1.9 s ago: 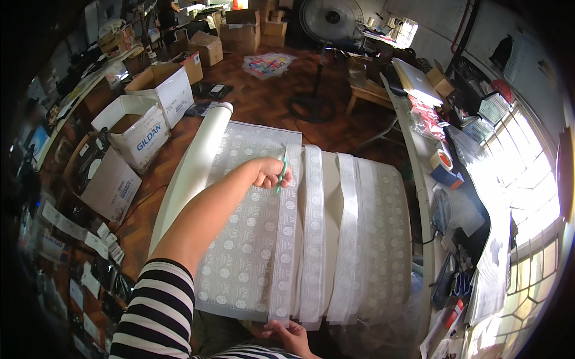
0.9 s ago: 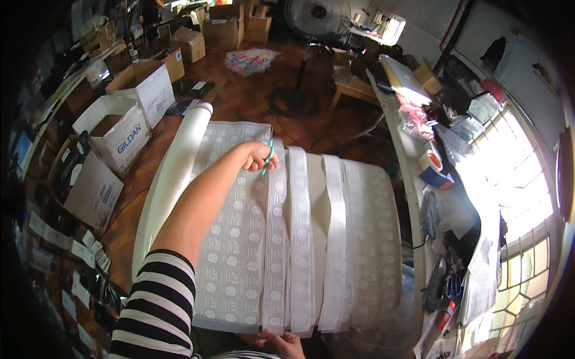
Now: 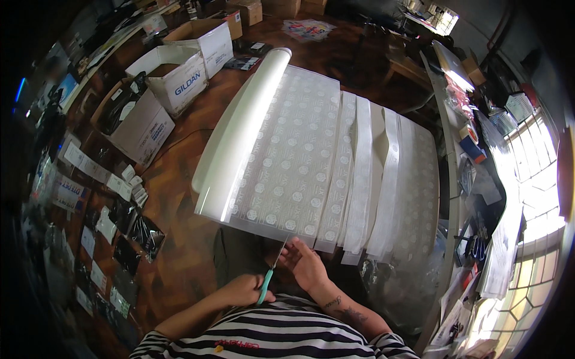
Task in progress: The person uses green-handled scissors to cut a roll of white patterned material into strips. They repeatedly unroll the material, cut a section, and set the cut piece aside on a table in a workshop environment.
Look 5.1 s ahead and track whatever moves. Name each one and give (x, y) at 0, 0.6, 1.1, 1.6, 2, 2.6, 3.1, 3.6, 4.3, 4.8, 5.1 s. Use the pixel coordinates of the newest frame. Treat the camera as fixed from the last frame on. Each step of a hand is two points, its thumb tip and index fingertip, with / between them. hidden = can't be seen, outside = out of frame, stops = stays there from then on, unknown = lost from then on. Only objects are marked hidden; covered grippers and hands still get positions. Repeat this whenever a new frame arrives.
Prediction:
green-handled scissors: (270, 273) (285, 266) (289, 250) (295, 221) (303, 194) (312, 158) (316, 145) (327, 136) (320, 136) (324, 115) (326, 108)
roll of white patterned film: (262, 145) (262, 143) (258, 142) (255, 140) (255, 136) (257, 131) (258, 125) (260, 125) (265, 133) (268, 129) (266, 127)
left hand: (273, 300)/(262, 296) (286, 288)/(280, 283) (297, 272)/(294, 275) (303, 240)/(297, 247) (311, 210)/(305, 217) (323, 170)/(316, 174) (325, 153)/(318, 157) (341, 141)/(329, 149) (327, 150)/(320, 154) (333, 123)/(326, 126) (335, 115)/(328, 118)
right hand: (297, 241)/(292, 244) (299, 241)/(295, 244) (297, 243)/(291, 247) (294, 244)/(288, 246) (291, 244)/(286, 244) (292, 245)/(287, 247) (293, 246)/(287, 248) (300, 247)/(291, 252) (301, 247)/(296, 253) (303, 258)/(294, 257) (303, 260)/(296, 261)

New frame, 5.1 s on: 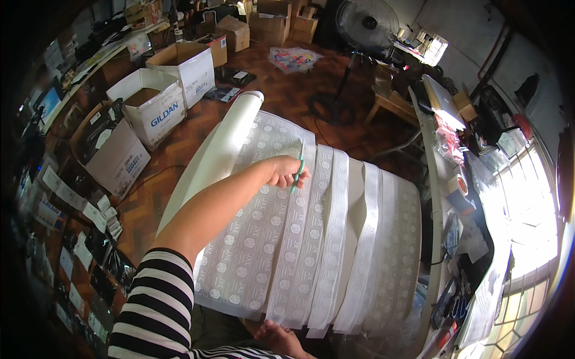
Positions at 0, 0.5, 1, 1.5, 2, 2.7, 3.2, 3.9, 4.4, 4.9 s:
green-handled scissors: (299, 167) (303, 148) (297, 142) (294, 211) (296, 209) (304, 189) (326, 128) (339, 155) (345, 193) (314, 207)
roll of white patterned film: (236, 180) (238, 177) (228, 188) stops
white patterned strip: (313, 235) (313, 235) (313, 235) (313, 235) (313, 235) (313, 235) (313, 235) (313, 235) (330, 244) (332, 247)
white patterned strip: hidden hidden (291, 233) (291, 241) (296, 246) (299, 239) (310, 236) (311, 242) (324, 242) (324, 245)
left hand: (309, 175)/(301, 179) (312, 154)/(305, 158) (310, 158)/(299, 165) (302, 236)/(288, 238) (293, 231)/(280, 224) (294, 206)/(291, 196) (334, 150)/(325, 137) (327, 169)/(324, 151) (325, 205)/(330, 188) (308, 233)/(301, 204)
right hand: (270, 324)/(264, 324) (267, 326)/(259, 329) (270, 326)/(262, 331) (272, 309)/(266, 315) (306, 306)/(298, 307) (287, 319)/(275, 322) (288, 323)/(278, 326) (316, 314)/(318, 309) (321, 278)/(337, 257) (346, 222)/(363, 204)

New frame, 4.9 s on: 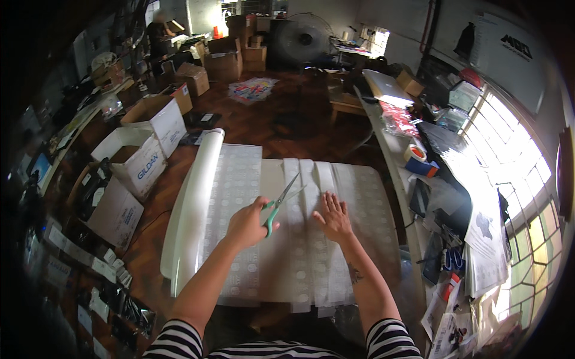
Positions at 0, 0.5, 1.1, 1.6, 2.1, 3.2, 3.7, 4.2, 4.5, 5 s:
green-handled scissors: (277, 205) (188, 257) (246, 337) (252, 322) (245, 309) (241, 254) (239, 232) (244, 223) (247, 210) (248, 190)
roll of white patterned film: (211, 215) (218, 215) (221, 221) (220, 221) (212, 222) (210, 210) (212, 209) (214, 208) (213, 203) (212, 214)
left hand: (277, 226)/(266, 205) (186, 272)/(172, 257) (252, 355)/(250, 346) (260, 336)/(260, 335) (257, 323)/(255, 326) (252, 265)/(247, 271) (252, 240)/(246, 245) (255, 230)/(249, 236) (258, 215)/(252, 220) (259, 195)/(253, 200)
right hand: (313, 214)/(326, 196) (321, 207)/(333, 192) (263, 298)/(262, 300) (256, 296)/(255, 296) (253, 299)/(250, 301) (249, 302)/(246, 302) (250, 304)/(247, 304) (251, 305)/(248, 305) (252, 306)/(248, 306) (252, 310)/(250, 312)

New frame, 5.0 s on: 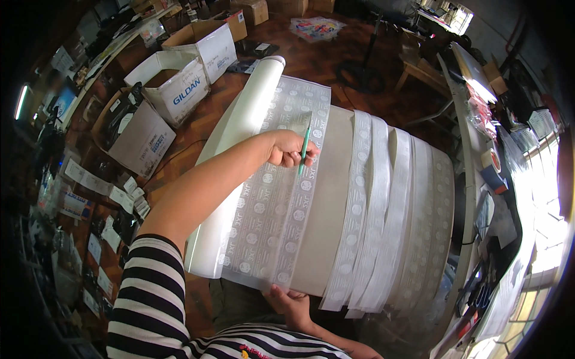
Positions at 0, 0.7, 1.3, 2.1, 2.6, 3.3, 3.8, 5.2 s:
green-handled scissors: (306, 141) (311, 127) (315, 104) (319, 90) (361, 152) (351, 144) (243, 310) (252, 264)
roll of white patterned film: (252, 162) (252, 162) (257, 158) (252, 157) (252, 157) (252, 157) (246, 176) (249, 172)
white patterned strip: hidden hidden hidden (299, 197) (330, 202) (332, 200) (333, 210) (333, 210)
left hand: (319, 151)/(310, 155) (323, 134)/(313, 137) (328, 108)/(319, 110) (326, 112)/(320, 110) (344, 164)/(343, 149) (342, 180)/(329, 163) (247, 331)/(243, 321) (263, 279)/(259, 284)
right hand: (274, 289)/(270, 290) (273, 293)/(270, 294) (270, 299)/(267, 296) (274, 292)/(269, 292) (296, 293)/(292, 292) (285, 284)/(280, 279) (270, 268)/(268, 269) (260, 274)/(256, 272)

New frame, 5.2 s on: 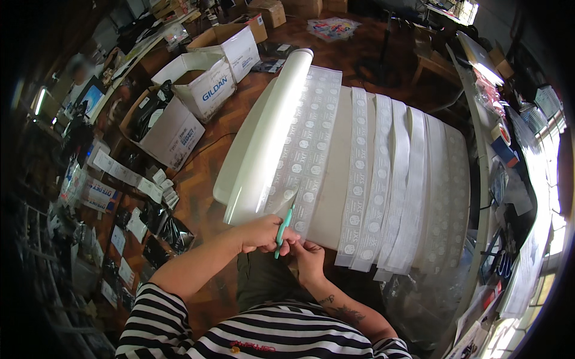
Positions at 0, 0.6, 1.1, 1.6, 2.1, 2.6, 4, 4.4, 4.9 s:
green-handled scissors: (287, 223) (293, 196) (298, 200) (299, 188) (304, 168) (312, 143) (326, 94) stops
left hand: (297, 236)/(292, 245) (304, 208)/(295, 217) (306, 213)/(306, 220) (299, 203)/(307, 206) (313, 180)/(310, 186) (321, 155)/(317, 160) (334, 101)/(330, 103) (332, 95)/(328, 98) (328, 98)/(322, 99)
right hand: (292, 239)/(289, 238) (290, 241)/(288, 238) (290, 243)/(288, 239) (290, 243)/(288, 240) (290, 245)/(287, 243) (289, 246)/(287, 247) (289, 258)/(285, 256) (286, 262)/(284, 261) (285, 262)/(284, 260)

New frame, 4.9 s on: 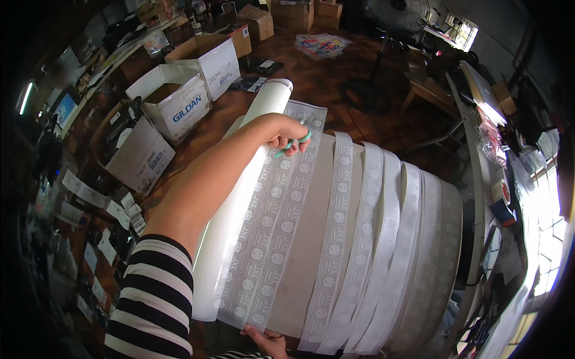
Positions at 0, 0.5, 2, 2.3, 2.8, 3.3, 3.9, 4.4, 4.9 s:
green-handled scissors: (300, 141) (303, 135) (270, 290) (278, 279) (258, 301) (300, 308) (242, 333) (206, 308) (216, 305)
roll of white patterned film: (246, 197) (248, 197) (228, 212) (228, 212) (228, 212) (228, 212) (228, 212) (229, 212) (234, 209)
white patterned strip: hidden hidden (311, 233) (316, 226) (311, 224) (345, 230) (323, 274) stops
left hand: (304, 149)/(297, 149) (304, 151)/(300, 152) (282, 314)/(271, 296) (290, 305)/(282, 288) (280, 325)/(276, 313) (315, 334)/(308, 323) (242, 344)/(234, 329) (211, 314)/(189, 302) (212, 307)/(197, 299)
right hand: (248, 329)/(247, 327) (248, 328)/(247, 327) (305, 313)/(298, 310) (309, 302)/(305, 301) (316, 212)/(316, 190) (346, 216)/(352, 200) (350, 277)/(357, 255) (213, 349)/(226, 335) (239, 353)/(253, 337)

